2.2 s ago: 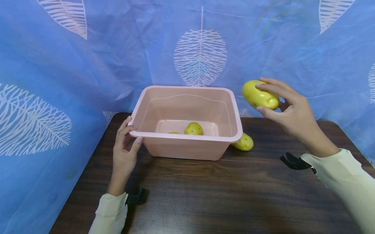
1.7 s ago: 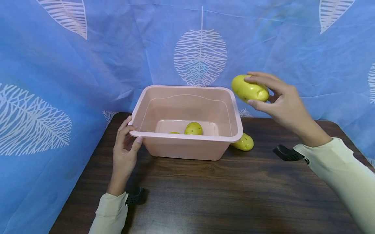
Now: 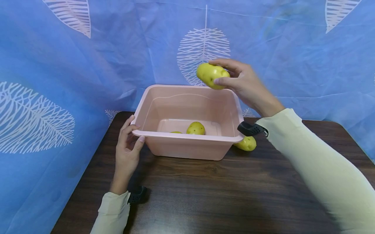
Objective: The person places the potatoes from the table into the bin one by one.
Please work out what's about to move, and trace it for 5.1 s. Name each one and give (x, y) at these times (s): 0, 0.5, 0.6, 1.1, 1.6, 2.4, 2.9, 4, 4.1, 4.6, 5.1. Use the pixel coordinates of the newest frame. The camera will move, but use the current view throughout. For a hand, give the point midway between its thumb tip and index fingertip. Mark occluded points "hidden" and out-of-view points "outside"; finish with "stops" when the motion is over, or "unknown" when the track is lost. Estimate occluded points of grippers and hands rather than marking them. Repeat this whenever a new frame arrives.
yellow potato: (213, 75) (198, 77) (197, 77) (187, 83) (178, 89) (172, 93) (172, 96) (174, 98) (174, 98) (175, 100) (180, 126)
right hand: (215, 72) (202, 74) (200, 74) (190, 79) (180, 85) (172, 90) (173, 94) (174, 94) (174, 94) (175, 95) (178, 94)

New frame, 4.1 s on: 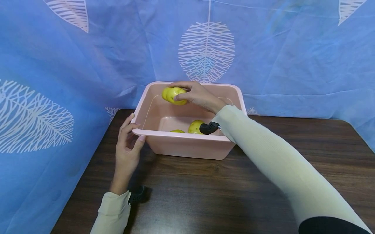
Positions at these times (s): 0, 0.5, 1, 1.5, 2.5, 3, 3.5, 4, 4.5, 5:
yellow potato: (176, 96) (176, 97) (183, 125) stops
right hand: (175, 92) (177, 93) (179, 92) (177, 90) (178, 90) (183, 88) (185, 88) (198, 91) (213, 95) (231, 103)

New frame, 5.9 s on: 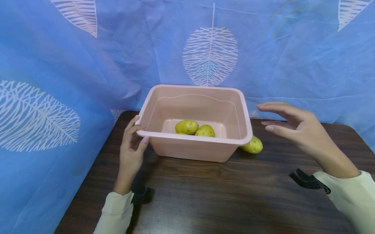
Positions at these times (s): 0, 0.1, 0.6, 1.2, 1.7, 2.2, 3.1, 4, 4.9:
yellow potato: (252, 145) (252, 145) (252, 145) (252, 145) (255, 144) (255, 144) (254, 145) (258, 145) (265, 144)
right hand: (268, 119) (271, 120) (268, 129) (256, 135) (252, 140) (251, 140) (250, 143) (255, 143) (262, 143)

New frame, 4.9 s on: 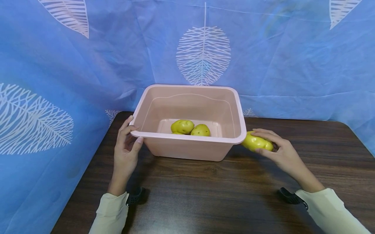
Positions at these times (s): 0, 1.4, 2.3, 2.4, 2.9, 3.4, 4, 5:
yellow potato: (257, 142) (269, 142) (267, 137) (265, 135) (252, 127) (237, 115) (224, 102) (211, 85)
right hand: (257, 141) (272, 144) (271, 139) (270, 138) (258, 130) (241, 114) (227, 98) (215, 81)

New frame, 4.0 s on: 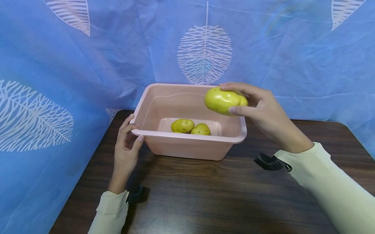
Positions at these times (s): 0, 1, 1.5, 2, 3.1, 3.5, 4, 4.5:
yellow potato: (226, 101) (213, 85) (210, 84) (203, 91) (207, 97) (213, 127) stops
right hand: (228, 98) (216, 80) (212, 79) (205, 86) (209, 93) (212, 92) stops

